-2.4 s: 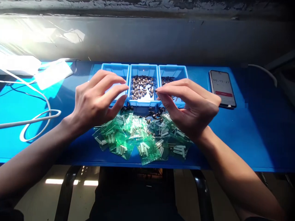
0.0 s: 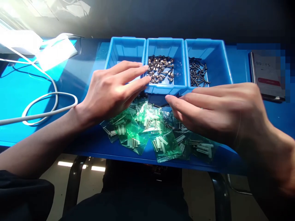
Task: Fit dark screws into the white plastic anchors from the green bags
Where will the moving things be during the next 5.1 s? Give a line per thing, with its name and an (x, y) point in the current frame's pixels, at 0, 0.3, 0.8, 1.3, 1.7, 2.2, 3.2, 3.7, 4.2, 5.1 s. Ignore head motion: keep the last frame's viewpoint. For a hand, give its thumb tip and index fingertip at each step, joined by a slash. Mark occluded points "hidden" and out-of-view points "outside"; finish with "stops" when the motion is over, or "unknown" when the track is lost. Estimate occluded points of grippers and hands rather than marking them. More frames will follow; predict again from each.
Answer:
left hand: (141, 91)/(152, 80) (141, 92)/(153, 80) (142, 93)/(153, 81) (141, 93)/(152, 82) (142, 94)/(153, 81) outside/(164, 205) (138, 205)/(147, 196) (152, 106)/(152, 86) (141, 93)/(152, 79) (137, 92)/(150, 74)
right hand: (180, 107)/(170, 102) (175, 102)/(166, 101) (173, 104)/(165, 100) (170, 108)/(163, 105) (174, 109)/(159, 98) (175, 107)/(170, 101) (172, 111)/(159, 101) (171, 105)/(165, 106) (177, 106)/(169, 103) (177, 102)/(169, 84)

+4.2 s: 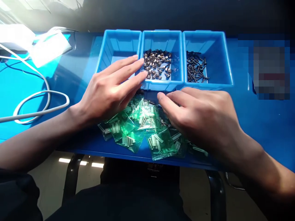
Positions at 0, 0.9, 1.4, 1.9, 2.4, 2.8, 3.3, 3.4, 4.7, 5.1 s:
long dark screw: hidden (166, 89) (150, 102) (150, 100) (150, 98) (149, 97) (191, 51) (194, 45) hidden hidden
left hand: (136, 89)/(147, 74) (131, 88)/(144, 69) (141, 110)/(151, 93) (141, 112)/(147, 96) (140, 106)/(142, 94) (141, 101)/(144, 93) (131, 90)/(139, 78) (128, 86)/(136, 76) (136, 98)/(143, 83) (140, 104)/(146, 95)
right hand: (174, 103)/(165, 100) (172, 98)/(162, 78) (166, 109)/(154, 97) (160, 104)/(152, 103) (169, 103)/(158, 93) (167, 105)/(163, 95) (209, 55)/(199, 52) (215, 50)/(207, 39) unknown

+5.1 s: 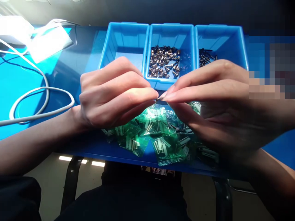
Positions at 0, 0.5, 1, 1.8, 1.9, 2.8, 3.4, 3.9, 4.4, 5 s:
long dark screw: (159, 98) (159, 102) (161, 95) (160, 100) (159, 101) (158, 104) (158, 104) hidden hidden hidden
left hand: (148, 106)/(156, 96) (147, 108)/(157, 100) (143, 99)/(154, 87) (147, 106)/(152, 95) (148, 109)/(152, 97) (148, 111)/(154, 98) (149, 109)/(153, 98) (145, 106)/(160, 88) (140, 89)/(144, 78) (138, 93)/(145, 82)
right hand: (170, 105)/(164, 100) (173, 106)/(161, 104) (178, 105)/(174, 93) (178, 111)/(177, 98) (177, 112)/(175, 101) (174, 114)/(165, 112) (175, 114)/(164, 117) unknown

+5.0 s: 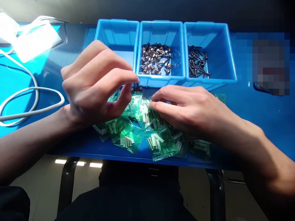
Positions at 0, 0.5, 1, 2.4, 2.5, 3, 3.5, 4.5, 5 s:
short silver screw: hidden hidden (170, 123) (170, 121) (169, 120) (166, 118) hidden hidden hidden
right hand: (163, 107)/(155, 107) (167, 104)/(158, 100) unknown

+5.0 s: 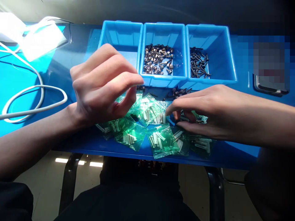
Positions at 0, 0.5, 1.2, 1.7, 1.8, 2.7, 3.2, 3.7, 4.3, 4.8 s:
short silver screw: hidden (177, 124) (174, 88) hidden hidden hidden hidden hidden hidden hidden
long dark screw: hidden hidden hidden hidden hidden hidden hidden hidden (163, 86) (151, 96)
left hand: (137, 89)/(141, 79) (136, 89)/(140, 80) (136, 88)/(142, 80) (136, 87)/(143, 70) (135, 83)/(144, 60) (134, 82)/(144, 70) (134, 83)/(143, 72) (131, 80)/(138, 70) (135, 85)/(144, 72) (144, 101)/(152, 85)
right hand: (181, 125)/(174, 121) (184, 124)/(180, 117) (185, 90)/(182, 82) (180, 90)/(168, 78) (170, 104)/(155, 97) (167, 102)/(156, 96) (169, 104)/(156, 100) (168, 103)/(152, 98) (171, 92)/(163, 91) (160, 101)/(149, 98)

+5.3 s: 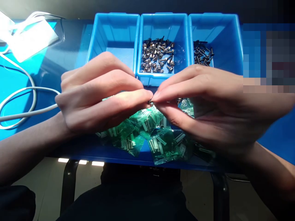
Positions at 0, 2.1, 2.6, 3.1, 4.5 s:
left hand: (142, 112)/(153, 94) (142, 107)/(143, 96) (138, 98)/(139, 92) (138, 97)/(140, 92) (139, 102)/(141, 94)
right hand: (164, 101)/(150, 102) (176, 105)/(154, 95) unknown

